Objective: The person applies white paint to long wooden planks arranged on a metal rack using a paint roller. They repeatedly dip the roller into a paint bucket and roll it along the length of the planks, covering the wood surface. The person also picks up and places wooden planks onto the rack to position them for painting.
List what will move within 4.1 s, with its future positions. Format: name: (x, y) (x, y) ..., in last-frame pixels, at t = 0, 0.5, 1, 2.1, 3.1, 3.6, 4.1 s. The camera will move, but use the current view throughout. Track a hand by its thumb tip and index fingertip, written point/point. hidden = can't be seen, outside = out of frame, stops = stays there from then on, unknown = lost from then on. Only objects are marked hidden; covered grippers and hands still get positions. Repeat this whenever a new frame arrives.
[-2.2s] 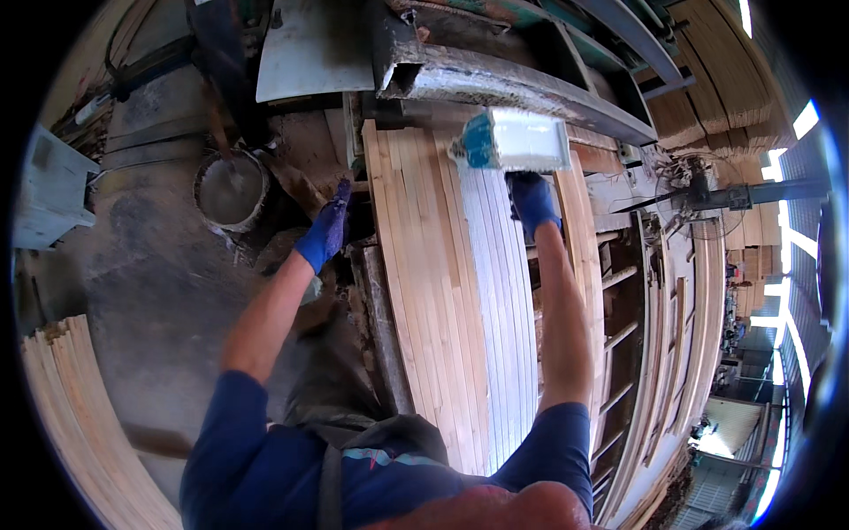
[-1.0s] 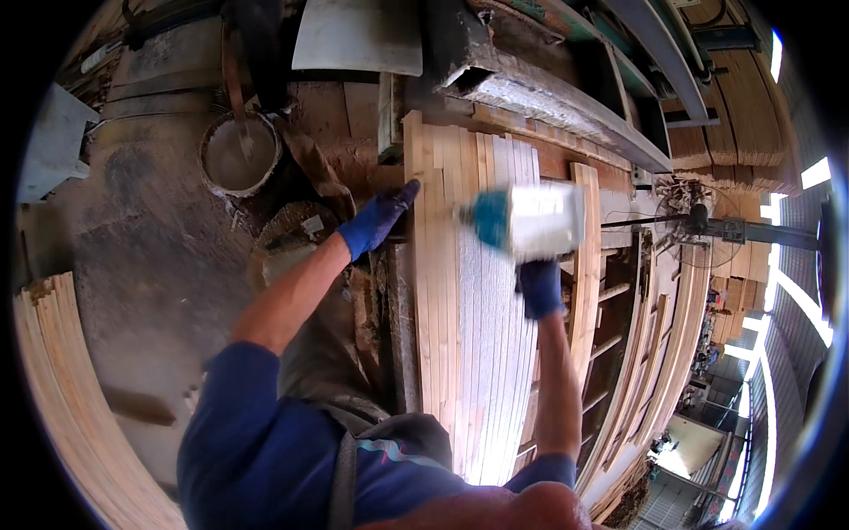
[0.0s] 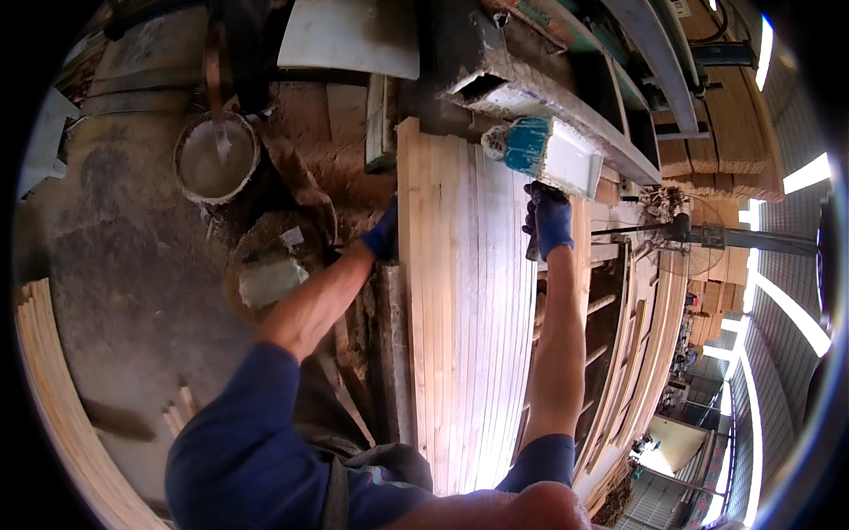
teal paint roller with box reservoir: (547, 154) (525, 275) (522, 244) (495, 373) (489, 269) (481, 196) (451, 520)
left hand: (418, 191)/(444, 204) (423, 194)/(444, 205) (427, 196)/(445, 206) (417, 141)/(423, 131) (365, 157)/(422, 171) (339, 180)/(389, 204) (374, 308)/(364, 295)
right hand: (534, 188)/(526, 196) (515, 303)/(513, 302) (512, 269)/(503, 273) (483, 408)/(479, 408) (486, 296)/(495, 278) (460, 244)/(455, 261) outside

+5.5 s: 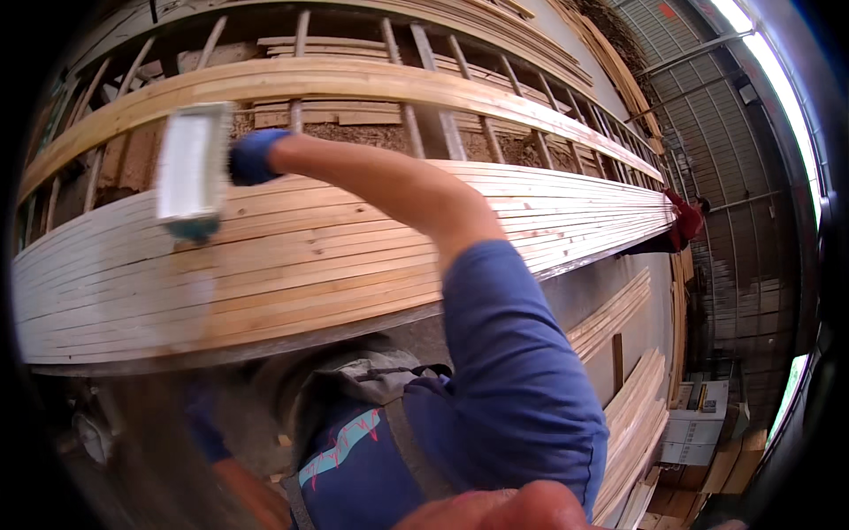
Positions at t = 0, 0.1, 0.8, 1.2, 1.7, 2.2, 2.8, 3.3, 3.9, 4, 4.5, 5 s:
teal paint roller with box reservoir: (194, 170) (262, 157) (275, 191) (126, 286) (427, 149) (492, 159) (619, 207) (599, 206) (584, 194) (592, 187) (641, 208) (615, 205)
left hand: (186, 398)/(183, 381) (180, 388)/(180, 371) (182, 368)/(180, 358) (209, 396)/(205, 383) (377, 409)/(366, 404) (483, 353)/(474, 349) (552, 284)/(538, 287) (556, 278)/(550, 281) (549, 322)/(536, 319) (554, 327)/(544, 323) (606, 264)/(599, 265) (597, 266)/(593, 270)
right hand: (239, 181)/(238, 175) (312, 173)/(313, 171) (312, 185)/(313, 184) (139, 238)/(135, 226) (453, 164)/(437, 157) (511, 172)/(503, 166) (626, 220)/(620, 216) (606, 215)/(599, 209) (591, 197)/(582, 191) (599, 193)/(591, 186) (647, 215)/(643, 211) (620, 212)/(617, 212)

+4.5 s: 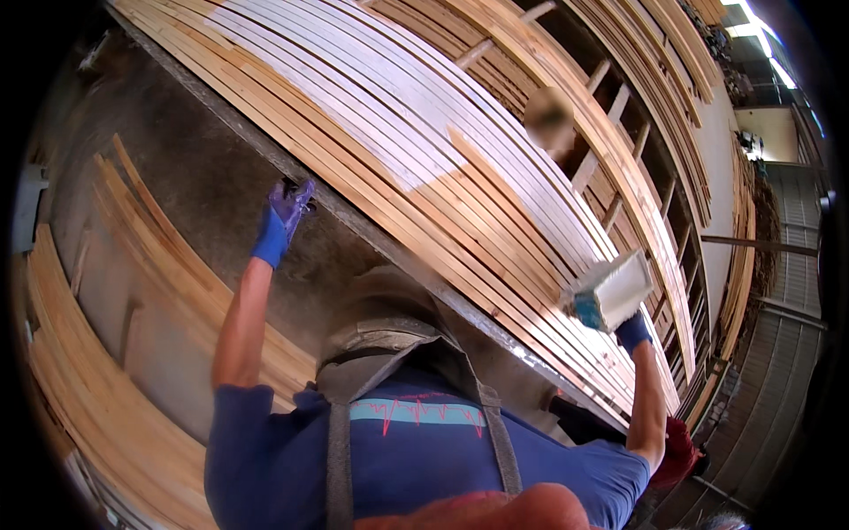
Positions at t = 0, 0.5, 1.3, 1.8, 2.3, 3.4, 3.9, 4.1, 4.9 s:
teal paint roller with box reservoir: (609, 291) (465, 121) (632, 385) (622, 262) (556, 245) (656, 355) (609, 307) (653, 320) (661, 413)
left hand: (308, 182)/(307, 183) (300, 178)/(300, 186) (440, 285)/(414, 277) (446, 298)/(426, 288) (433, 294)/(417, 283) (545, 369)/(526, 365) (524, 373)/(514, 360) (533, 378)/(519, 369) (601, 411)/(588, 413)
right hand: (609, 315)/(609, 304) (487, 168)/(486, 168) (645, 392)/(639, 383) (619, 280)/(619, 267) (569, 258)/(567, 249) (655, 366)/(656, 354) (638, 303)/(635, 292) (652, 332)/(649, 323) (657, 424)/(658, 418)

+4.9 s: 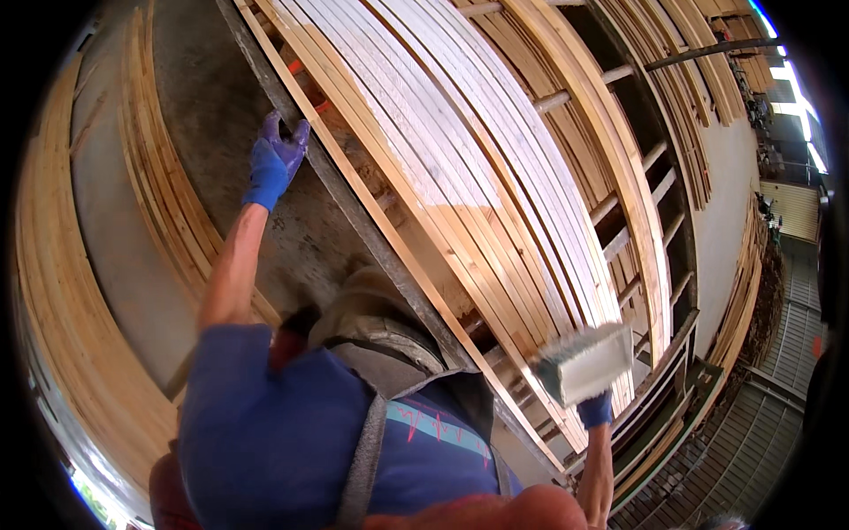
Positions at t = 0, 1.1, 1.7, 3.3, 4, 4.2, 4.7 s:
teal paint roller with box reservoir: (584, 363) (536, 183) (550, 225) (558, 112) (628, 408) (618, 370) (580, 314)
left hand: (306, 122)/(277, 113) (376, 348)/(404, 317) (380, 343)/(379, 329) (327, 375)/(335, 378) (390, 415)/(392, 420) (388, 410)/(389, 414) (398, 394)/(399, 389)
right hand: (570, 390)/(574, 376) (533, 235)/(529, 234) (548, 269)/(548, 276) (562, 148)/(565, 147) (619, 431)/(622, 421) (615, 388)/(616, 375) (593, 334)/(590, 325)

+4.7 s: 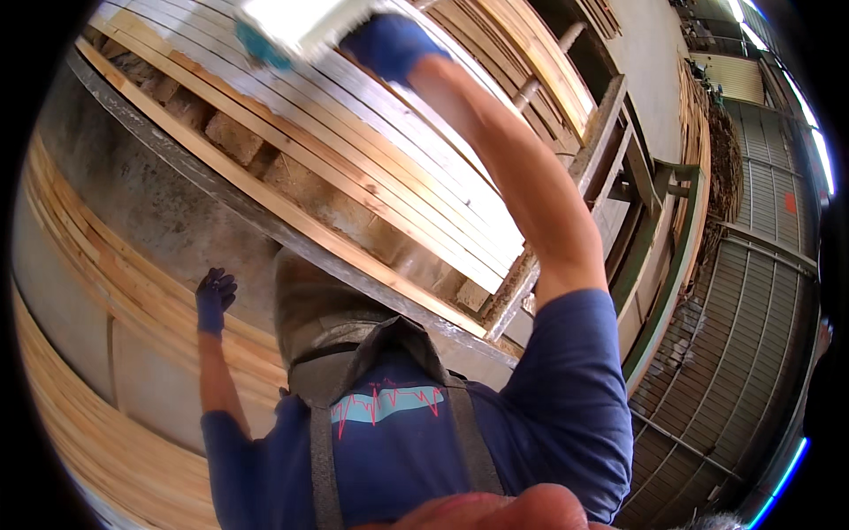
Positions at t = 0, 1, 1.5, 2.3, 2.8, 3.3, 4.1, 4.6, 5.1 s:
teal paint roller with box reservoir: (300, 24) (520, 156) (583, 213) (582, 200) (572, 208) (518, 118) (550, 171) (550, 173) (560, 293)
long narrow wooden plank: (216, 160) (216, 160) (216, 160) (216, 160) (216, 160) (216, 160) (216, 142) (221, 125) (252, 108)
left hand: (216, 273)/(224, 271) (266, 320)/(274, 325) (272, 332)/(278, 338) (507, 81)/(480, 50) (509, 89)/(477, 82) outside (397, 284)/(389, 261) (390, 256)/(391, 241) (381, 222)/(362, 202)
right hand: (346, 44)/(356, 48) (538, 200)/(539, 195) (581, 239)/(581, 229) (584, 223)/(582, 210) (567, 232)/(567, 216) (526, 156)/(523, 150) (550, 206)/(548, 208) (549, 212)/(547, 212) (562, 320)/(560, 311)

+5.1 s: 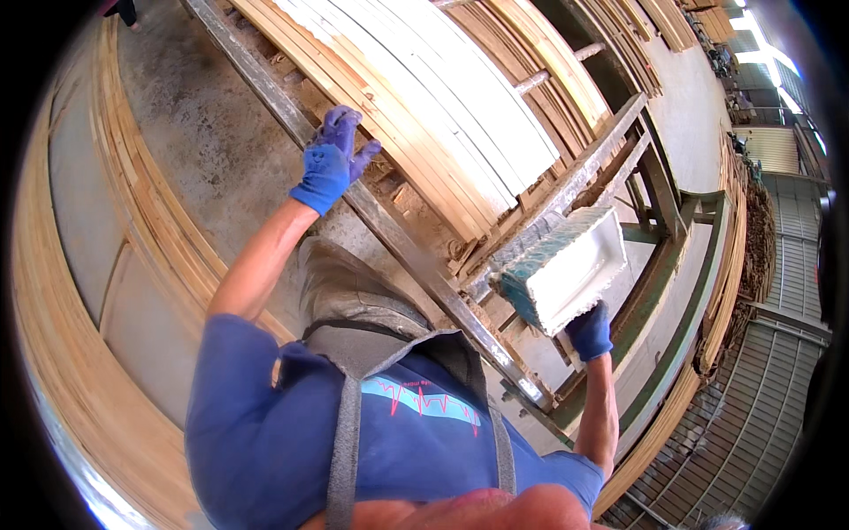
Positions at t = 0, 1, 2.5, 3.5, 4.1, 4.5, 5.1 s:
teal paint roller with box reservoir: (562, 269) (533, 257) (408, 89) outside hidden hidden outside
left hand: (378, 139)/(363, 112) (240, 213)/(244, 214) (213, 180)/(219, 183) (125, 100)/(130, 99) (119, 46)/(124, 47) (113, 45)/(115, 48) (137, 15)/(137, 21)
right hand: (563, 301)/(562, 293) (536, 285)/(538, 278) (417, 121)/(420, 122) outside unknown

